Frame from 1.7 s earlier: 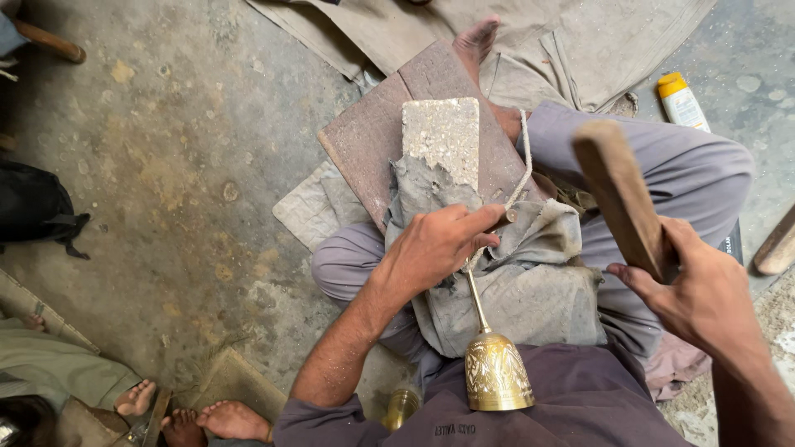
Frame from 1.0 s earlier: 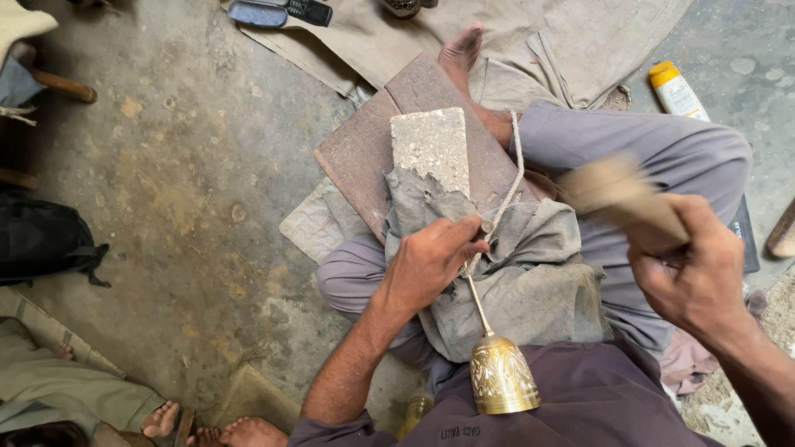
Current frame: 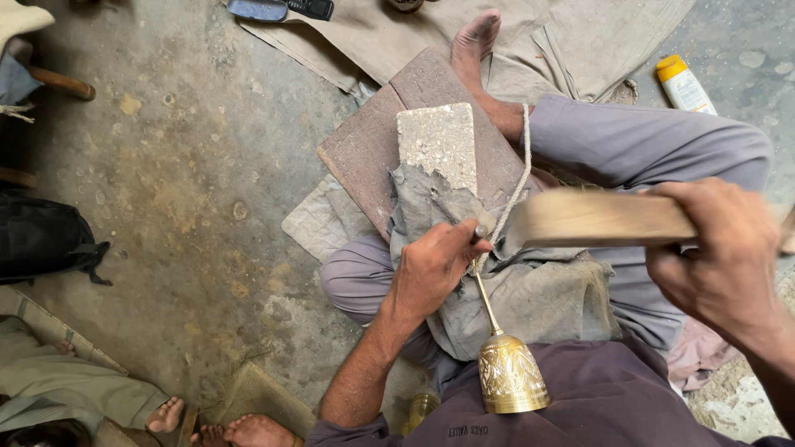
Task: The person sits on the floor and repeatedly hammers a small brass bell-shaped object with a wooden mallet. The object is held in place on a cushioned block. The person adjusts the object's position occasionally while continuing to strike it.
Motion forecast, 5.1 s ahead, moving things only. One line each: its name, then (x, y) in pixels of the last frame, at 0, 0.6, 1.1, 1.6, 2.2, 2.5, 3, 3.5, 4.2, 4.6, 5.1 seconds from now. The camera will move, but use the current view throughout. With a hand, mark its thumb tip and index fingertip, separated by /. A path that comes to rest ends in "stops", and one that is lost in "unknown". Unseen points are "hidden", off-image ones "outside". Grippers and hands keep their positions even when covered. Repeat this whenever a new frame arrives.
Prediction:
wooden mallet stick: (621, 219) (710, 171) (587, 213) (667, 174) (557, 225) (553, 228) (563, 226) (616, 197) (543, 222) (524, 217) (503, 226)
small metal chisel: (479, 233) (480, 236) (474, 235) (476, 236) (469, 243) (469, 247) (475, 238) (471, 242) (469, 243) (460, 241) (458, 247)
left hand: (483, 248)/(479, 223) (483, 251)/(479, 230) (480, 248)/(473, 222) (479, 251)/(474, 227) (478, 249)/(466, 225) (474, 254)/(471, 230) (490, 252)/(475, 230) (481, 254)/(464, 228) (479, 254)/(470, 234) (473, 252)/(462, 232) (474, 256)/(467, 243)
right hand: (646, 230)/(660, 190) (657, 230)/(670, 193) (667, 220)/(666, 192) (653, 223)/(684, 172) (665, 218)/(653, 178) (660, 215)/(656, 170) (684, 210)/(677, 181) (697, 184)/(693, 135) (615, 197)/(606, 155) (648, 194)/(624, 157) (618, 188)/(593, 152)

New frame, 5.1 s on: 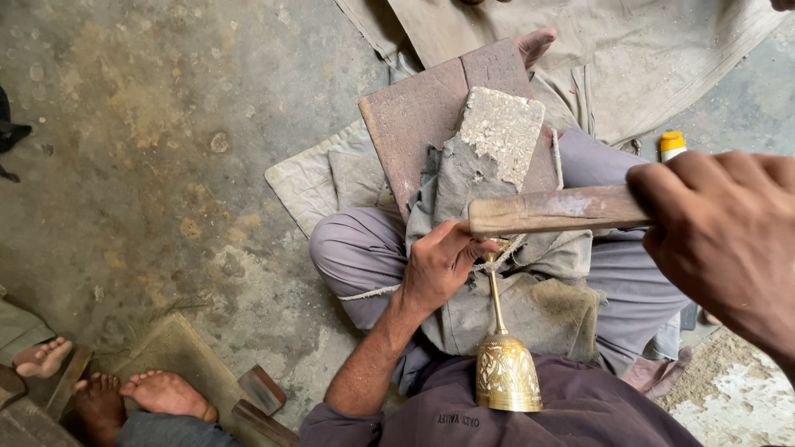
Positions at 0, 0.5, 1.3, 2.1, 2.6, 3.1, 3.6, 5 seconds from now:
wooden mallet stick: (578, 211) (590, 192) (560, 206) (642, 220) (681, 343) (681, 343) (681, 343) (721, 250)
small metal chisel: (477, 233) (473, 238) hidden (426, 255) (430, 265) (505, 81) (518, 94) (548, 238)
engraved brass bell-shaped goblet: (506, 356) (506, 356) (506, 356) (506, 356) (520, 363) (513, 358) (516, 365) (516, 365)
left hand: (488, 246)/(489, 231) (484, 247)/(485, 230) (482, 247)/(485, 234) (449, 264)/(436, 251) (452, 271)/(438, 259) (510, 87)/(500, 87) (521, 104)/(509, 96) (527, 253)/(543, 231)
right hand: (657, 213)/(652, 173) (648, 206)/(650, 168) (631, 201)/(645, 165) (615, 270)/(664, 237) (493, 316)/(509, 330) (492, 314)/(486, 330) (524, 315)/(513, 317) (627, 271)/(637, 263)

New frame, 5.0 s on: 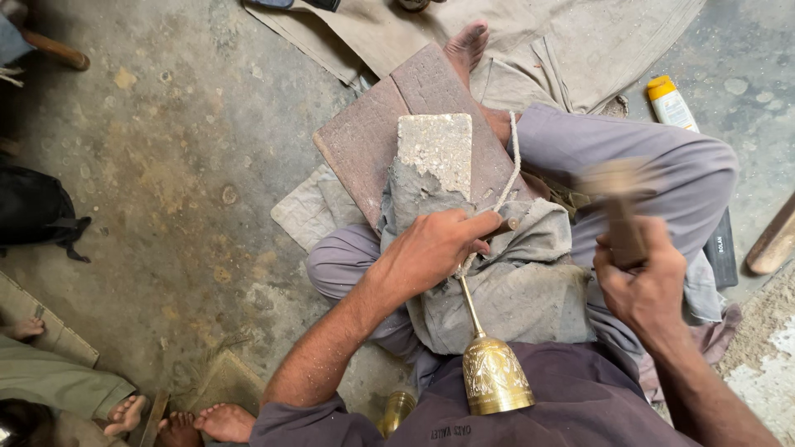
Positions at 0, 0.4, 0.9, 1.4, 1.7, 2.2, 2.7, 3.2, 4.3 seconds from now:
wooden mallet stick: (622, 216) (610, 209) (620, 207) (598, 219) (647, 182) (612, 196) (578, 206) (593, 183) (554, 191)
small metal chisel: (502, 227) (498, 225) (488, 224) (489, 229) (485, 225) (486, 228) (488, 231) (455, 226) (463, 231)
left hand: (485, 245)/(494, 222) (485, 247)/(487, 224) (481, 249)/(481, 223) (481, 249)/(485, 224) (479, 247)/(482, 219) (482, 248)/(482, 221) (480, 247)/(482, 220) (468, 245)/(459, 215) (471, 246)/(461, 223)
right hand: (607, 241)/(618, 230) (628, 236)/(639, 216) (623, 228)/(634, 212) (635, 223)/(639, 209) (622, 232)/(634, 212) (624, 222)/(627, 207) (645, 214)/(671, 188) (643, 214)/(668, 184) (622, 214)/(632, 172)

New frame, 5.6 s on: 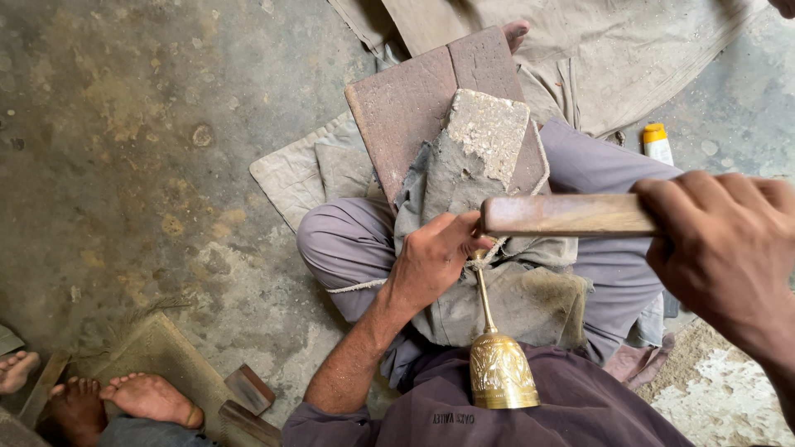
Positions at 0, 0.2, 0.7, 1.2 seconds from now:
right hand: (656, 226)/(663, 185) (657, 229)/(665, 184) (646, 218)/(655, 179) (657, 214)/(646, 177)

